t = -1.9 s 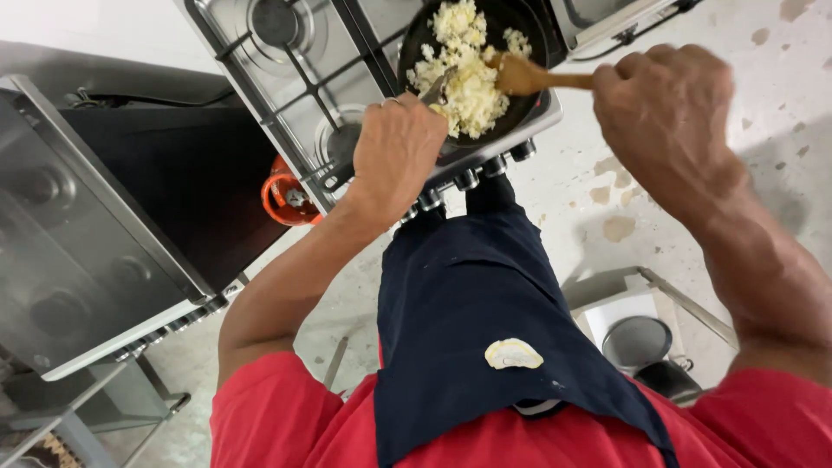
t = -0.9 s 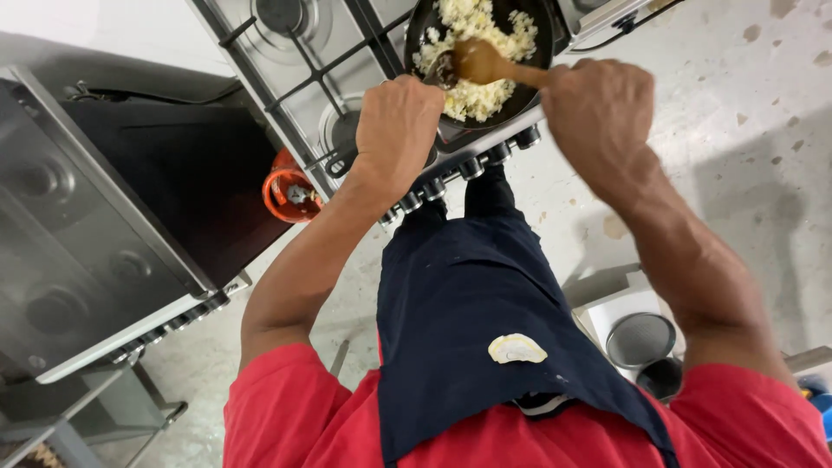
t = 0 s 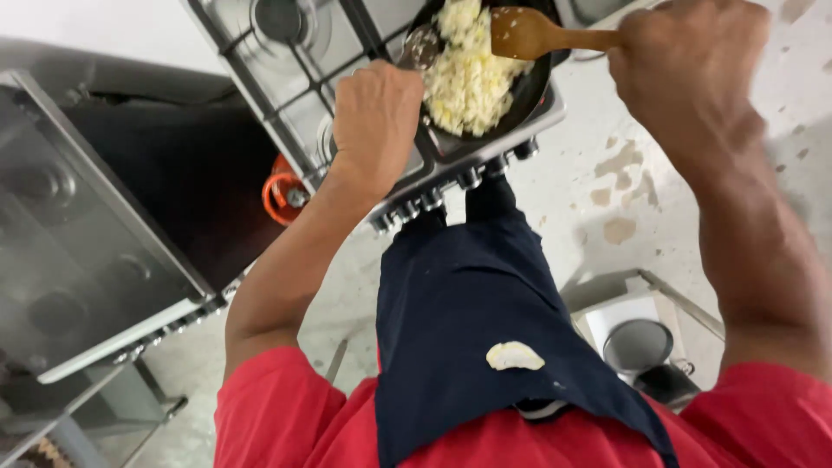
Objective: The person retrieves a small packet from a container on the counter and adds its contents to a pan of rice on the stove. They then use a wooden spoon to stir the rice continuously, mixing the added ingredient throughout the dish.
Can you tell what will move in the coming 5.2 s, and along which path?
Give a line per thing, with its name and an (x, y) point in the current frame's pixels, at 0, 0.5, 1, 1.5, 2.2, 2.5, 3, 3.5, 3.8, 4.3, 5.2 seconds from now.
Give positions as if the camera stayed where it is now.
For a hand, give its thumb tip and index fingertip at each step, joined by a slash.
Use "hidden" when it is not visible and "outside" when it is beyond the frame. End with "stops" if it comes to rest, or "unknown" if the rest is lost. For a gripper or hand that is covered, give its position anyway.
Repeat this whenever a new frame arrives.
wooden spatula: (553, 38) (520, 4) (548, 65) (522, 76) (535, 87) (555, 103) (529, 118) (538, 102) (531, 63) (527, 62) (563, 47)
metal spoon: (413, 55) (432, 28) (441, 90) (440, 88) (411, 91) (418, 88) (428, 81) (439, 75) hidden hidden hidden
left hand: (388, 100)/(391, 107) (404, 72)/(410, 81) (422, 125)/(423, 134) (413, 133)/(414, 137) (369, 122)/(375, 128) (388, 96)/(395, 108) (405, 92)/(409, 95) (396, 96)/(401, 100) (409, 66)/(420, 75) (410, 77)/(418, 89) (395, 89)/(397, 102)
right hand: (622, 25)/(648, 40) outside (651, 53)/(668, 59) (599, 75)/(610, 88) (620, 81)/(637, 93) (647, 109)/(652, 123) (574, 132)/(582, 134) (583, 112)/(598, 113) (627, 79)/(628, 68) (598, 51)/(602, 68) (627, 38)/(654, 66)

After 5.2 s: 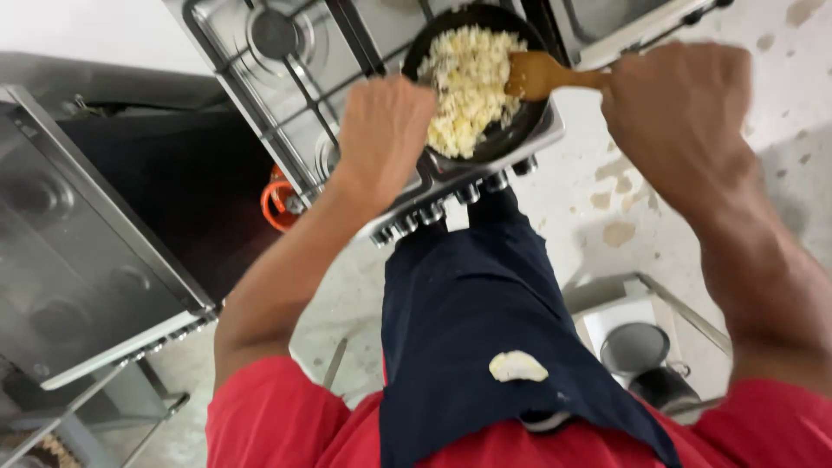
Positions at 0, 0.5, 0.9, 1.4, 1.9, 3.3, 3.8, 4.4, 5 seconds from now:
wooden spatula: (562, 77) (536, 144) (508, 148) (530, 112) (516, 69) (561, 82) (516, 96) (537, 103) (568, 85)
metal spoon: hidden hidden (434, 110) hidden hidden (411, 84) (427, 95) (419, 106) (406, 122)
left hand: (391, 116)/(393, 129) (388, 121)/(393, 135) (398, 122)/(405, 124) (410, 90)/(416, 88) (421, 69)/(423, 72) (369, 109)/(372, 114) (389, 110)/(391, 116) (369, 129)/(374, 131) (359, 145)/(361, 146)
right hand: (627, 72)/(653, 100) (595, 149)/(623, 172) (544, 170)/(559, 187) (573, 130)/(593, 146) (578, 80)/(598, 102) (638, 129)/(654, 125) (585, 106)/(596, 102) (609, 117)/(618, 121) (635, 101)/(646, 113)

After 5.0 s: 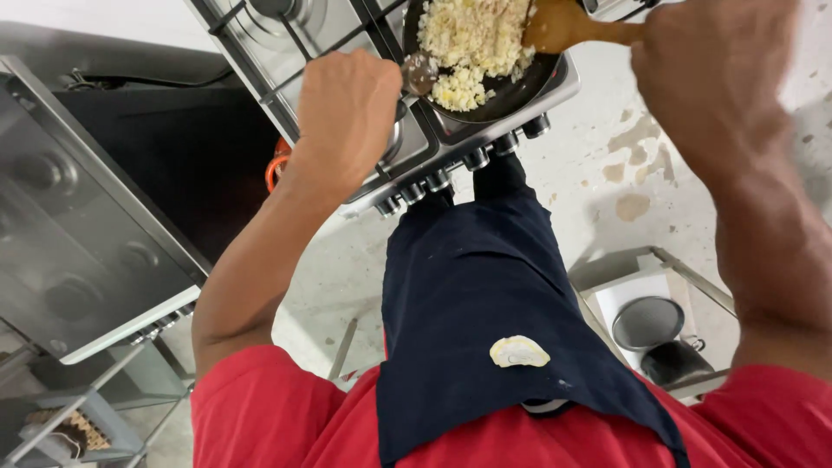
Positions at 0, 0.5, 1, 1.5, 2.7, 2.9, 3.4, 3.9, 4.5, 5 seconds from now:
wooden spatula: (585, 29) (538, 97) (522, 92) (572, 12) (498, 19) (498, 21) (544, 45) (509, 97) (551, 20) (535, 15)
metal spoon: (412, 75) (428, 73) (443, 70) (451, 20) (403, 32) (405, 33) (402, 64) (419, 46) (441, 24) (431, 29)
left hand: (363, 101)/(366, 103) (398, 97)/(405, 102) (404, 80)/(410, 82) (397, 25)/(410, 23) (353, 63)/(360, 64) (364, 60)/(367, 65) (367, 81)/(370, 89) (418, 89)/(425, 87) (398, 21)/(406, 14) (377, 55)/(384, 57)
right hand: (659, 40)/(671, 54) (596, 94)/(620, 105) (570, 109)/(585, 117) (714, 20)/(714, 30) (569, 18)/(578, 28) (557, 20)/(578, 17) (614, 73)/(628, 61) (564, 106)/(578, 118) (643, 59)/(655, 45) (601, 42)/(624, 39)

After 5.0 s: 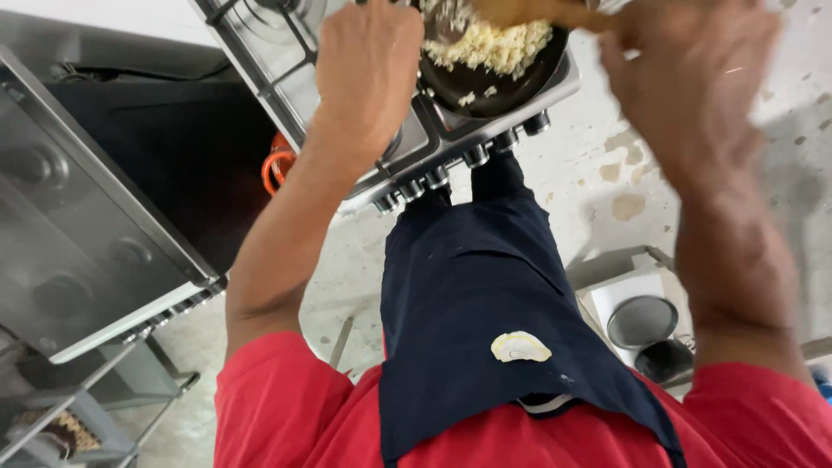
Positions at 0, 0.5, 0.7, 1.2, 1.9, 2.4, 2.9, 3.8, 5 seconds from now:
wooden spatula: (546, 9) (529, 16) (527, 37) (559, 37) (573, 9) (568, 32) (543, 47) (597, 2) outside
metal spoon: (439, 22) (437, 30) (438, 31) (435, 31) (428, 27) (424, 32) (428, 52) (410, 10) outside
left hand: (384, 48)/(390, 50) (386, 60)/(390, 61) (388, 60)/(390, 64) (389, 67)/(394, 51) (382, 71)/(390, 39) (378, 74)/(380, 67) (382, 91)/(387, 90) (366, 61)/(368, 66) (377, 48)/(379, 52)
right hand: (613, 37)/(636, 34) (594, 45)/(621, 53) (598, 67)/(616, 65) (659, 62)/(668, 60) outside/(679, 16) (645, 44)/(654, 41) (603, 49)/(625, 58) (669, 19)/(689, 38) (677, 7)/(690, 20)

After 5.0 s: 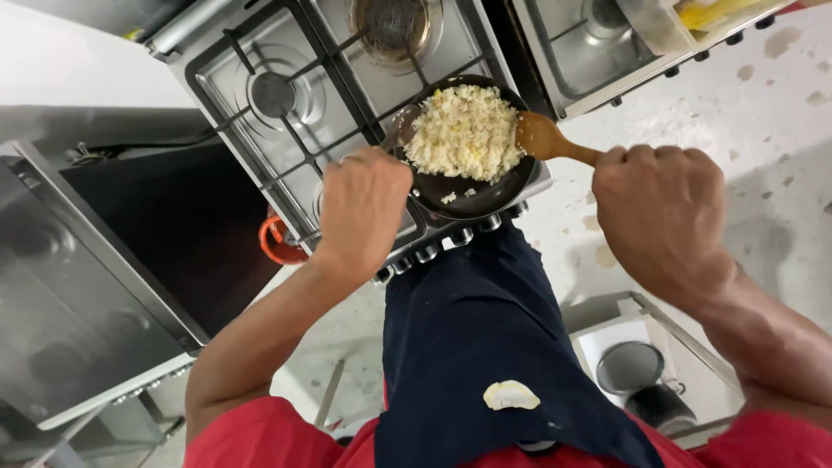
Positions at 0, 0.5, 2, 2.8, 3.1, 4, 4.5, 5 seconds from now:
wooden spatula: (562, 147) (543, 135) (489, 187) (536, 194) (551, 130) (513, 170) (503, 191) (542, 193)
metal spoon: (397, 135) (416, 128) (424, 183) (410, 198) (398, 144) (427, 173) (427, 201) (398, 171)
left hand: (367, 186)/(369, 189) (387, 170)/(390, 174) (403, 217)/(405, 224) (379, 221)/(379, 224) (370, 189)/(373, 195) (392, 217)/(392, 219) (395, 240)/(396, 244) (380, 213)/(389, 221)
right hand: (619, 169)/(630, 180) (596, 153)/(609, 157) (547, 198)/(569, 211) (594, 199)/(620, 216) (609, 144)/(628, 158) (576, 176)/(595, 180) (566, 204)/(587, 216) (602, 212)/(616, 234)

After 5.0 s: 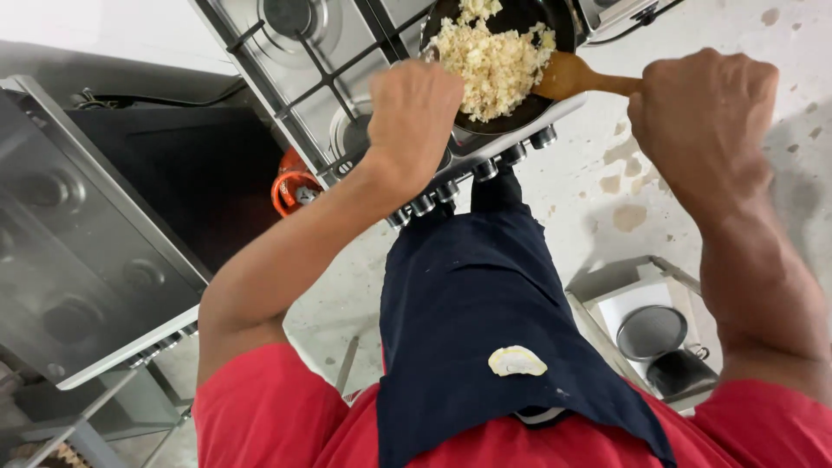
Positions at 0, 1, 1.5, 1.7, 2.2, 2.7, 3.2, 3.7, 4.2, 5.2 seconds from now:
wooden spatula: (588, 79) (585, 13) outside (559, 5) (574, 20) (566, 93) (554, 81) (582, 7) (572, 0) (540, 112)
metal spoon: (430, 56) (468, 17) outside (479, 5) (455, 18) (452, 58) (469, 65) (466, 33) outside hidden
left hand: (410, 109)/(421, 118) (424, 53)/(433, 63) (447, 47)/(451, 57) (437, 57)/(442, 66) (412, 67)/(417, 74) (416, 106)/(427, 117) (431, 75)/(434, 81) (439, 36)/(445, 43) (435, 52)/(440, 62) (445, 99)/(449, 97)
right hand: (659, 89)/(675, 113) (655, 17)/(679, 42) (621, 23)/(640, 31) (628, 19)/(643, 39) (629, 29)/(658, 50) (620, 98)/(641, 107) (607, 97)/(619, 104) (651, 22)/(675, 29) (638, 11)/(662, 31) (590, 122)/(615, 138)

